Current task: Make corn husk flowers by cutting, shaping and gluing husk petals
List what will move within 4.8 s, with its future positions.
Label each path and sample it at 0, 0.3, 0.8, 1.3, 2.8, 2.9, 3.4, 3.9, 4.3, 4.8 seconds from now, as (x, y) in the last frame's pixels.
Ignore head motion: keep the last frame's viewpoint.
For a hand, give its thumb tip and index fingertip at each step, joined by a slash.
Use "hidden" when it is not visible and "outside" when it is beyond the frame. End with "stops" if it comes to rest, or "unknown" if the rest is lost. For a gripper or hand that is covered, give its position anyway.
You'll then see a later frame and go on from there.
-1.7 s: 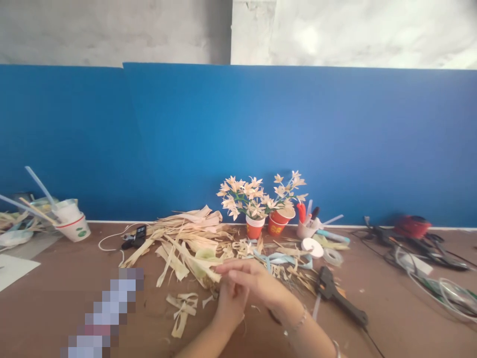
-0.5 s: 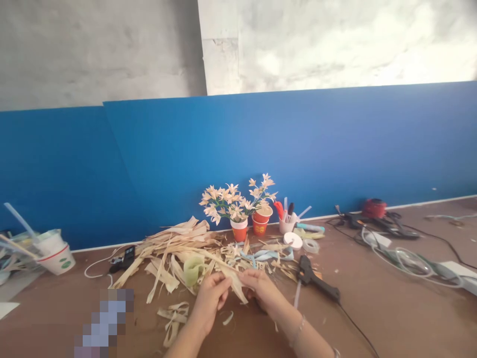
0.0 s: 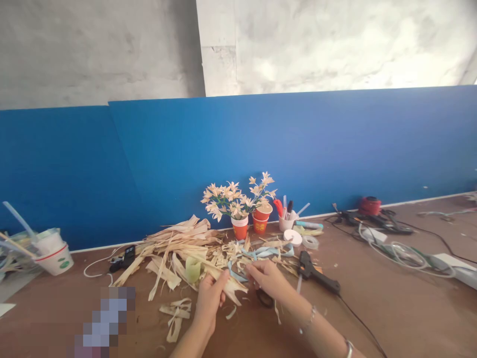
pale corn husk strip: (224, 279) (216, 278) (210, 272) (200, 274) (204, 273) (204, 272) (203, 272) (203, 272) stops
black-handled scissors: (263, 295) (260, 287) (262, 276) (240, 303) (237, 301) (236, 300) stops
left hand: (229, 270)/(225, 284) (221, 265)/(214, 283) (216, 264)/(212, 284) (202, 265)/(210, 285) (205, 262)/(206, 284) (206, 262)/(206, 284) (203, 261)/(205, 283) (204, 259)/(204, 281) (205, 258)/(205, 279) (207, 258)/(206, 276)
right hand: (245, 268)/(251, 285) (271, 296)/(262, 284) (272, 284)/(260, 272) (228, 313)/(235, 318) (224, 309)/(232, 314) (223, 307)/(233, 313) (224, 303)/(234, 310) (225, 302)/(238, 311) stops

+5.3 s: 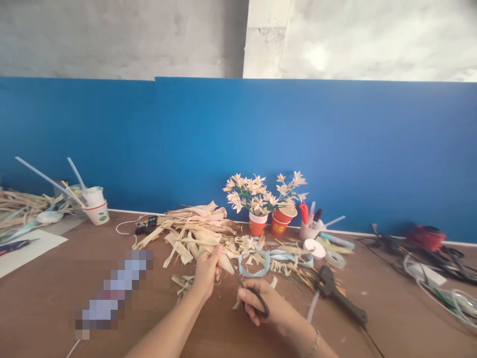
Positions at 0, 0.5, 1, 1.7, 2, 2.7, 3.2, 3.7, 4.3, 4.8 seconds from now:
black-handled scissors: (247, 288) (250, 292) (250, 298) (252, 301) (253, 303) (251, 303) (251, 303) (251, 302) (251, 298) (251, 297)
left hand: (222, 245)/(217, 263) (225, 246)/(220, 264) (230, 251)/(224, 266) (230, 251)/(227, 267) (227, 248)/(223, 265) (227, 248)/(220, 265) (227, 247)/(220, 265) (226, 247)/(220, 265) (224, 244)/(218, 263) (222, 243)/(216, 262)
right hand: (237, 289)/(240, 302) (241, 297)/(245, 309) (244, 311)/(254, 318) (248, 315)/(254, 319) (246, 319)/(251, 319) (244, 319)/(250, 318) (243, 318)/(250, 319) (242, 319)/(251, 319) (241, 313)/(253, 315) (242, 310)/(254, 313)

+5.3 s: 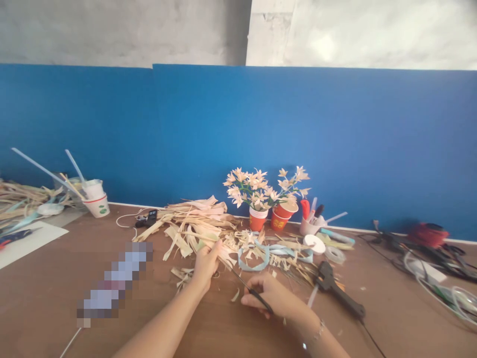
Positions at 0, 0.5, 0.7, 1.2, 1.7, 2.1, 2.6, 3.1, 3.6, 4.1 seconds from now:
black-handled scissors: (249, 289) (247, 285) (247, 285) (247, 283) (247, 283) (247, 283) (257, 287) (258, 290) stops
left hand: (223, 239)/(215, 257) (219, 239)/(213, 261) (221, 239)/(214, 261) (221, 240)/(215, 262) (222, 241)/(216, 262) (223, 241)/(216, 262) (226, 243)/(217, 259) (234, 249)/(227, 261) stops
right hand: (239, 302)/(251, 304) (239, 296)/(248, 301) (239, 296)/(247, 300) (237, 293)/(246, 299) (236, 293)/(245, 298) (236, 294)/(245, 298) (253, 300)/(260, 305) (254, 304)/(262, 308) stops

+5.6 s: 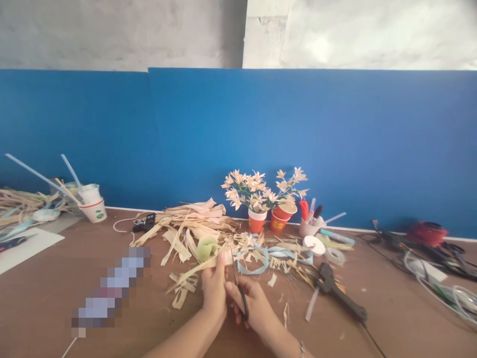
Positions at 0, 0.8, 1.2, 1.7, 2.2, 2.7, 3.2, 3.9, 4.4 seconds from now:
pale corn husk strip: (214, 261) (214, 250) (216, 251) stops
black-handled scissors: (239, 286) (243, 283) (240, 288) (241, 285) (242, 285) (244, 287) (248, 291) (248, 295) (247, 296)
left hand: (223, 253)/(227, 267) (217, 244)/(217, 258) (221, 244)/(216, 259) (223, 244)/(219, 258) (221, 243)/(217, 259) (224, 244)/(219, 259) stops
right hand: (224, 283)/(232, 297) (228, 282)/(238, 295) (229, 290)/(234, 299) (230, 286)/(235, 297) (231, 289)/(239, 301) (236, 294)/(243, 303) (241, 302)/(248, 308) (239, 308)/(248, 312) (238, 309)/(245, 311)

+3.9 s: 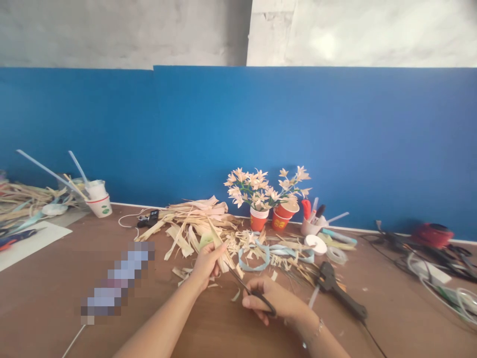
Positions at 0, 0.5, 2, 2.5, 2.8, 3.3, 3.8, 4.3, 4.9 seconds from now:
left hand: (228, 244)/(222, 256) (228, 243)/(223, 256) (219, 239)/(215, 257) (215, 241)/(216, 257) (216, 242)/(217, 259) (218, 242)/(218, 259) (225, 241)/(219, 256) (234, 248)/(227, 261) (235, 251)/(227, 265)
right hand: (240, 303)/(249, 307) (239, 304)/(246, 306) (232, 299)/(243, 302) (230, 297)/(239, 301) (228, 297)/(238, 300) (228, 297)/(238, 300) (248, 302)/(257, 307) stops

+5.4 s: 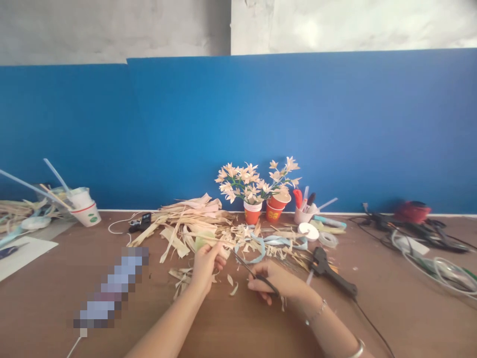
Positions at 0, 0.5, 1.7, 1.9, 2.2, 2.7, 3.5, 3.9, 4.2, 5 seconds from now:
right hand: (248, 286)/(254, 291) (236, 284)/(243, 290) (236, 283)/(247, 289) (237, 284)/(248, 290) (240, 284)/(249, 289) (241, 287)/(251, 292) (247, 293)/(254, 297) stops

